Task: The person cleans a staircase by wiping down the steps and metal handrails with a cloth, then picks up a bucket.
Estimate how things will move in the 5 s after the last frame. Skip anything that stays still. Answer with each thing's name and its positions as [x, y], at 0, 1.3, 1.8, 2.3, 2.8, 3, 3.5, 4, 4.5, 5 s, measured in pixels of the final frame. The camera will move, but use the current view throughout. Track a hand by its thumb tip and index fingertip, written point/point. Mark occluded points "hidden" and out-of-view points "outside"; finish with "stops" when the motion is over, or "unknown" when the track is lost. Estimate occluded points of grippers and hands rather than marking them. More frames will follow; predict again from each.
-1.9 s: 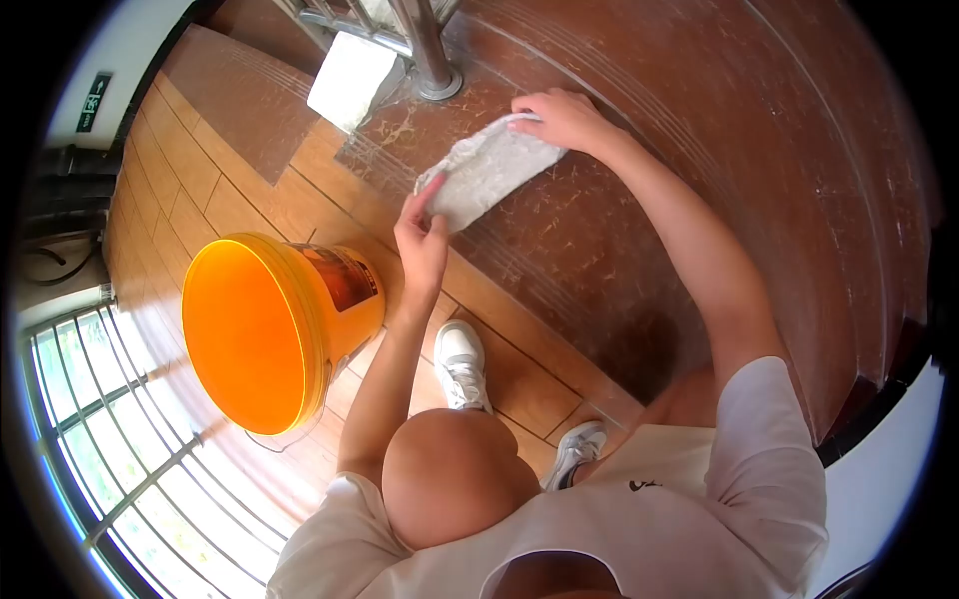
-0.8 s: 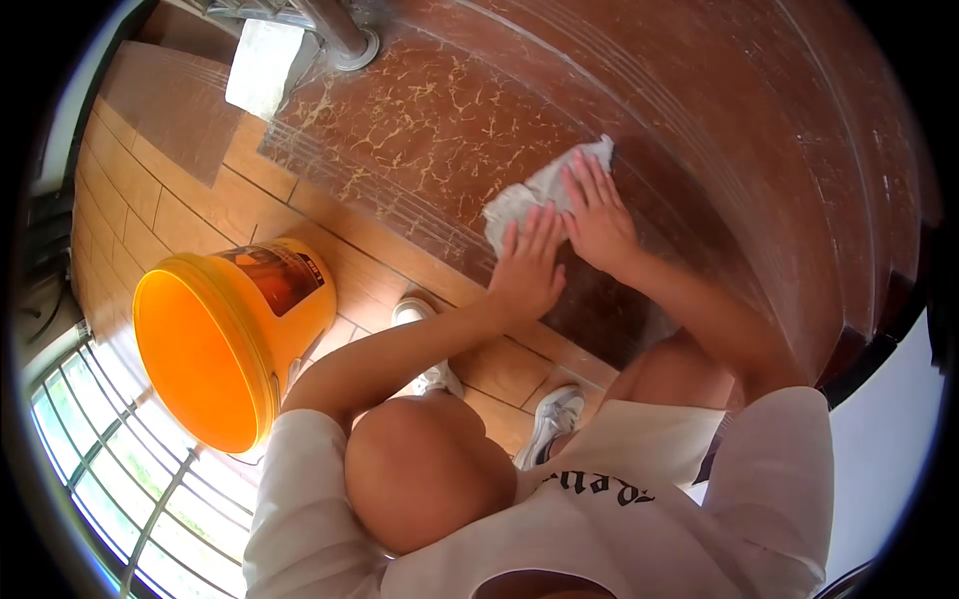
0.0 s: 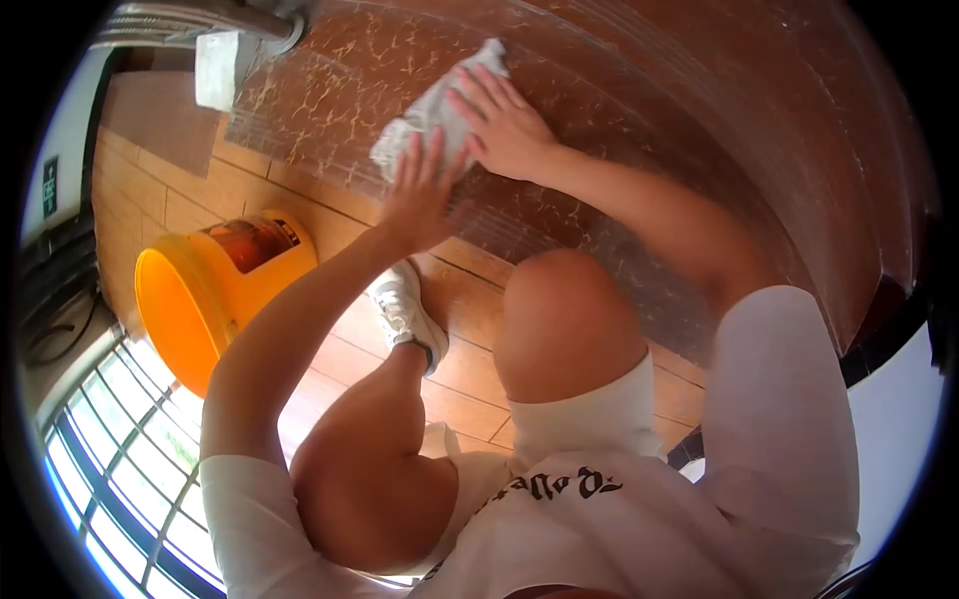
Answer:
white cloth: [437, 114] [271, 102] [375, 143] [608, 227] [557, 98] [575, 112] [769, 283] [716, 293] [708, 307] [714, 319]
left hand: [469, 199]/[465, 141] [296, 132]/[285, 111] [417, 219]/[401, 166] [577, 276]/[605, 254] [525, 121]/[548, 90] [544, 134]/[572, 104] [754, 306]/[771, 289] [692, 309]/[720, 291] [700, 282]/[716, 260] [701, 304]/[703, 293]
right hand: [466, 132]/[452, 89] [286, 112]/[275, 81] [408, 166]/[389, 123] [607, 268]/[627, 228] [549, 129]/[577, 98] [573, 149]/[593, 118] [764, 304]/[780, 286] [742, 305]/[750, 297] [742, 323]/[744, 314] [740, 338]/[738, 327]

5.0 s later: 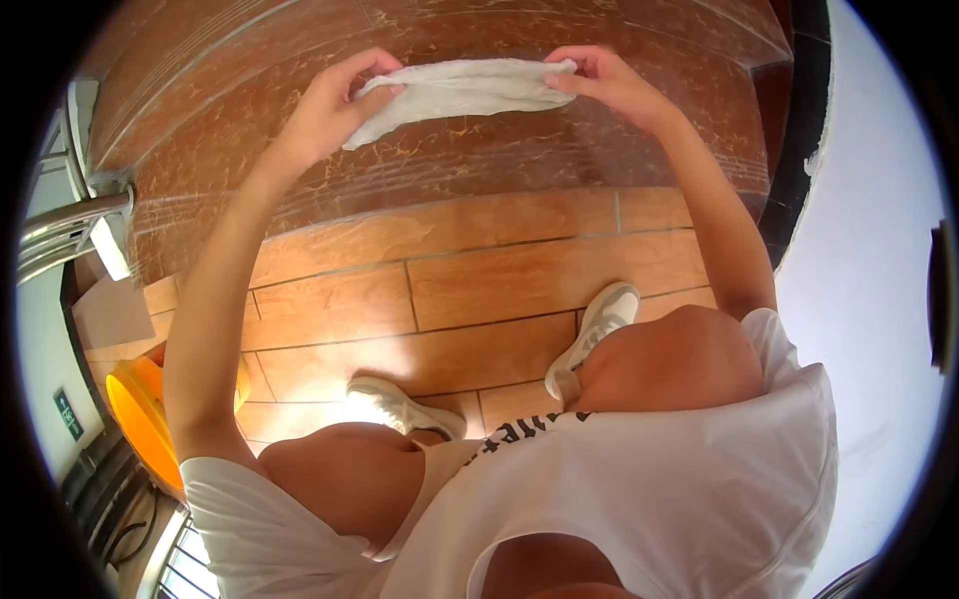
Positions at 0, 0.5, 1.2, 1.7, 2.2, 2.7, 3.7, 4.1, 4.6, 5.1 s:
white cloth: [465, 90] [413, 143] [357, 85] [339, 93] [394, 199] [383, 135] [522, 84] [649, 105] [580, 86] [726, 104]
left hand: [398, 89]/[399, 81] [356, 140]/[355, 122] [274, 105]/[277, 92] [268, 123]/[265, 115] [321, 250]/[315, 230] [329, 200]/[303, 172] [567, 138]/[549, 90] [676, 160]/[670, 112] [615, 139]/[605, 92] [727, 143]/[743, 116]
right hand: [545, 80]/[540, 79] [517, 106]/[530, 98] [475, 22]/[483, 12] [476, 17]/[475, 10] [522, 112]/[512, 105] [351, 26]/[338, 21] [506, 59]/[478, 35] [647, 76]/[628, 46] [563, 61]/[540, 35] [731, 88]/[731, 61]

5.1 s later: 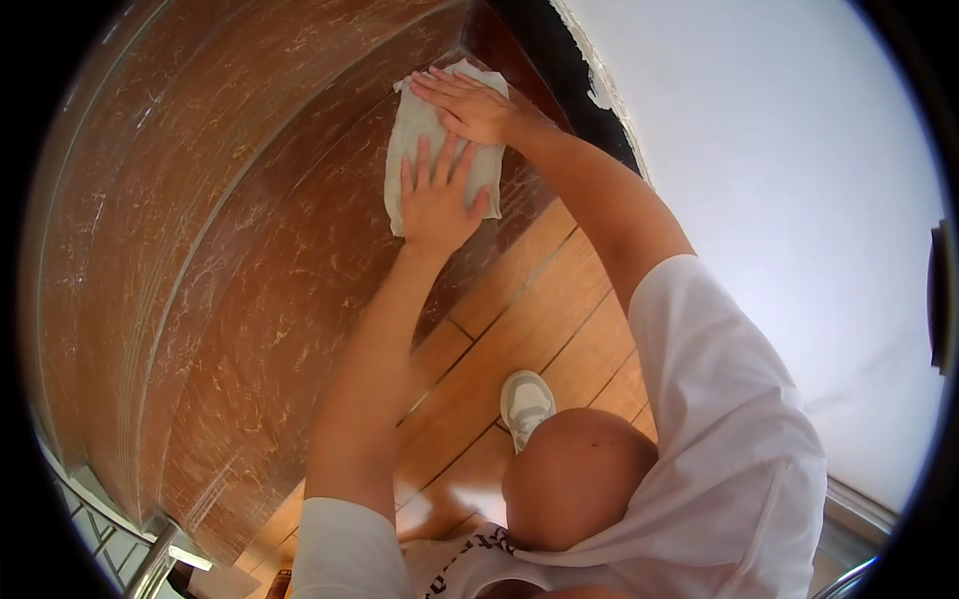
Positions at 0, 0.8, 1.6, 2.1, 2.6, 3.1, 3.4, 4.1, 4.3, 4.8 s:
white cloth: [445, 144] [450, 152] [507, 196] [399, 311] [310, 404] [311, 395] [258, 442] [172, 506] [169, 505] [162, 494]
left hand: [479, 189]/[468, 141] [451, 188]/[412, 155] [512, 246]/[484, 189] [406, 362]/[368, 317] [300, 433]/[277, 410] [260, 414]/[254, 403] [231, 460]/[222, 448] [186, 514]/[178, 507] [179, 505]/[168, 507] [157, 469]/[156, 489]
right hand: [442, 110]/[413, 85] [463, 147]/[464, 108] [519, 202]/[530, 155] [443, 274]/[424, 265] [317, 349]/[297, 343] [307, 327]/[295, 328] [249, 376]/[238, 378] [147, 495]/[145, 495] [151, 493]/[148, 493] [162, 506]/[150, 487]

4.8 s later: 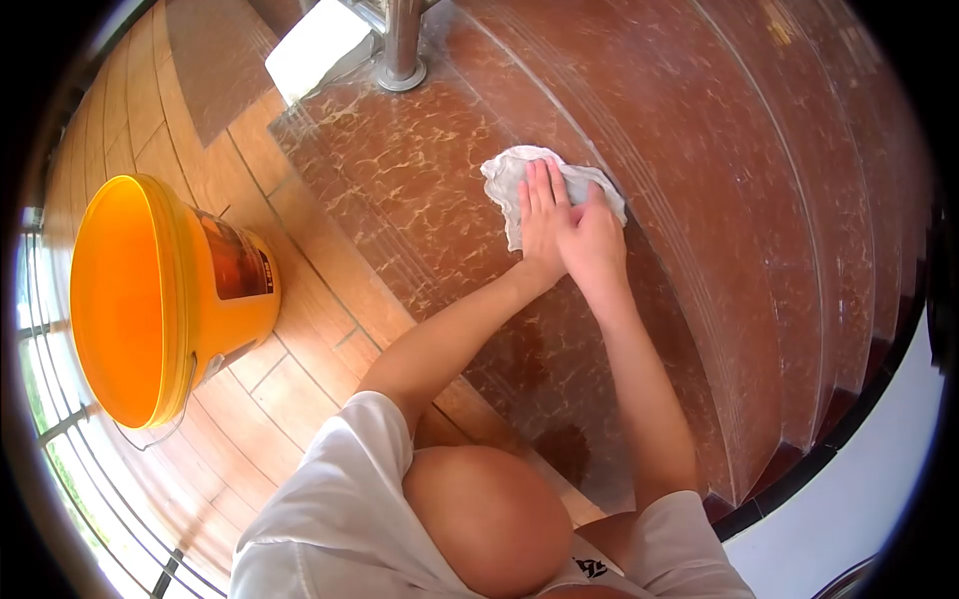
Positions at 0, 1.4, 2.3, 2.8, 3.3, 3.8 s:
white cloth: [548, 186] [625, 283] [710, 454] [720, 462] [723, 488] [750, 466]
left hand: [583, 210]/[547, 162] [623, 327]/[624, 286] [678, 470]/[705, 451] [693, 462]/[717, 457] [705, 493]/[723, 492] [740, 469]/[757, 455]
right hand: [565, 208]/[586, 191] [639, 315]/[638, 289] [696, 467]/[710, 464] [713, 469]/[725, 469] [720, 487]/[724, 491] [747, 469]/[760, 467]

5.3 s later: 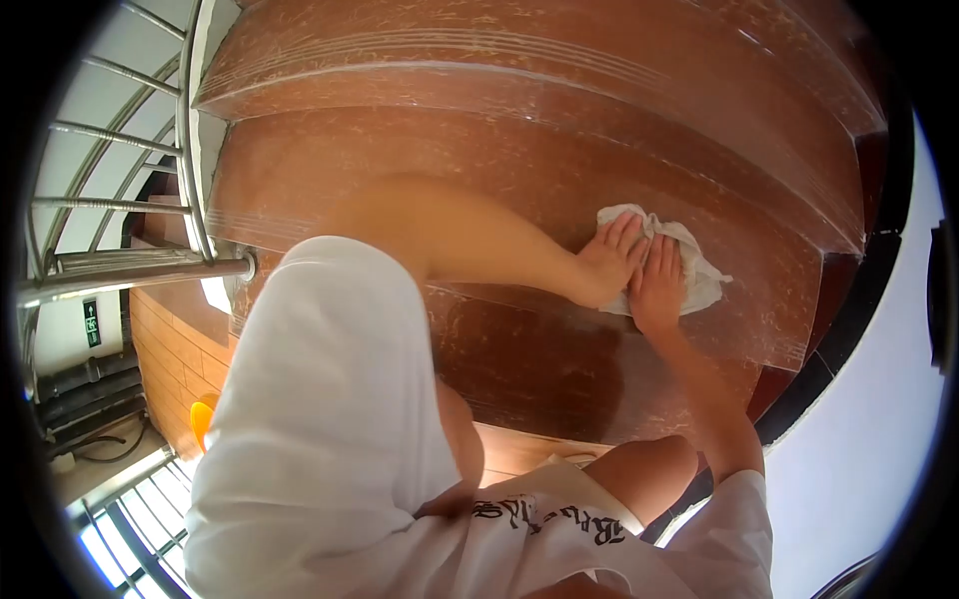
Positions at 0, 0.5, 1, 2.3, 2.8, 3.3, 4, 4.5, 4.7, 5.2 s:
white cloth: [656, 259] [494, 181] [441, 176] [285, 183] [266, 172] [235, 169] [298, 167] [467, 168] [545, 174] [713, 235]
left hand: [623, 287]/[641, 241] [460, 219]/[468, 164] [427, 225]/[411, 173] [293, 199]/[263, 188] [285, 181]/[246, 185] [241, 174]/[211, 186] [319, 180]/[276, 179] [494, 211]/[442, 175] [554, 225]/[520, 164] [687, 249]/[719, 207]
right hand: [637, 267]/[659, 235] [481, 201]/[495, 162] [448, 205]/[438, 164] [293, 171]/[279, 156] unknown

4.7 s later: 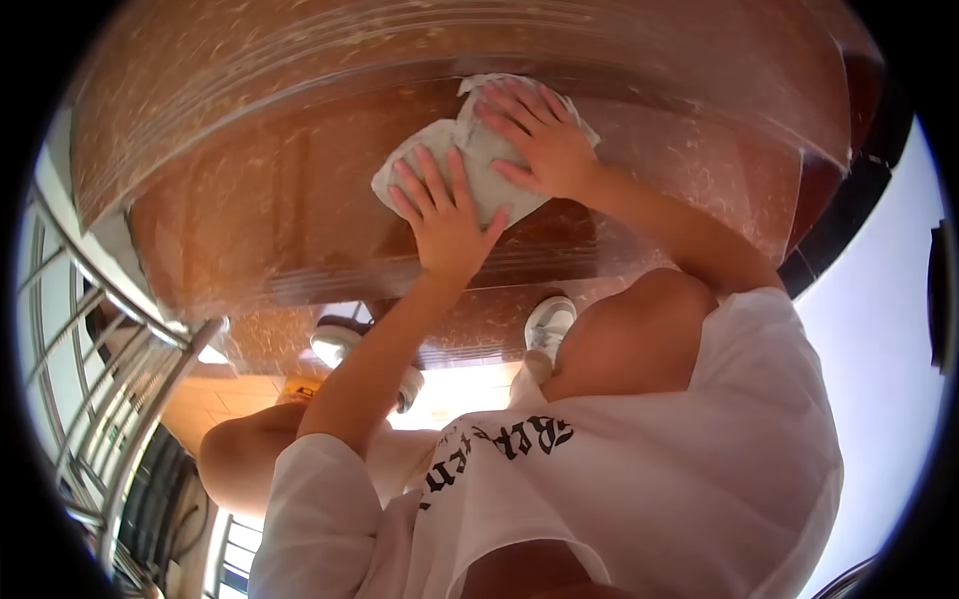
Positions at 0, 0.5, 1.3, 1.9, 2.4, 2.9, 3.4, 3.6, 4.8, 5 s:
white cloth: [479, 154] [684, 168] [781, 211] [727, 212] [548, 232] [351, 224] [254, 237] [198, 237] [152, 193] [139, 191]
left hand: [504, 205]/[447, 153] [656, 188]/[690, 140] [763, 206]/[793, 202] [704, 210]/[746, 194] [507, 269]/[542, 208] [338, 280]/[322, 216] [219, 241]/[208, 224] [189, 255]/[182, 243] [149, 197]/[150, 181] [131, 194]/[139, 179]
right hand: [498, 168]/[481, 114] [681, 179]/[723, 168] [778, 221]/[793, 231] [725, 222]/[751, 233] [547, 261]/[588, 222] [386, 235]/[363, 183] [251, 170]/[231, 171] [181, 192]/[178, 191] [168, 206]/[149, 200] [160, 196]/[145, 192]

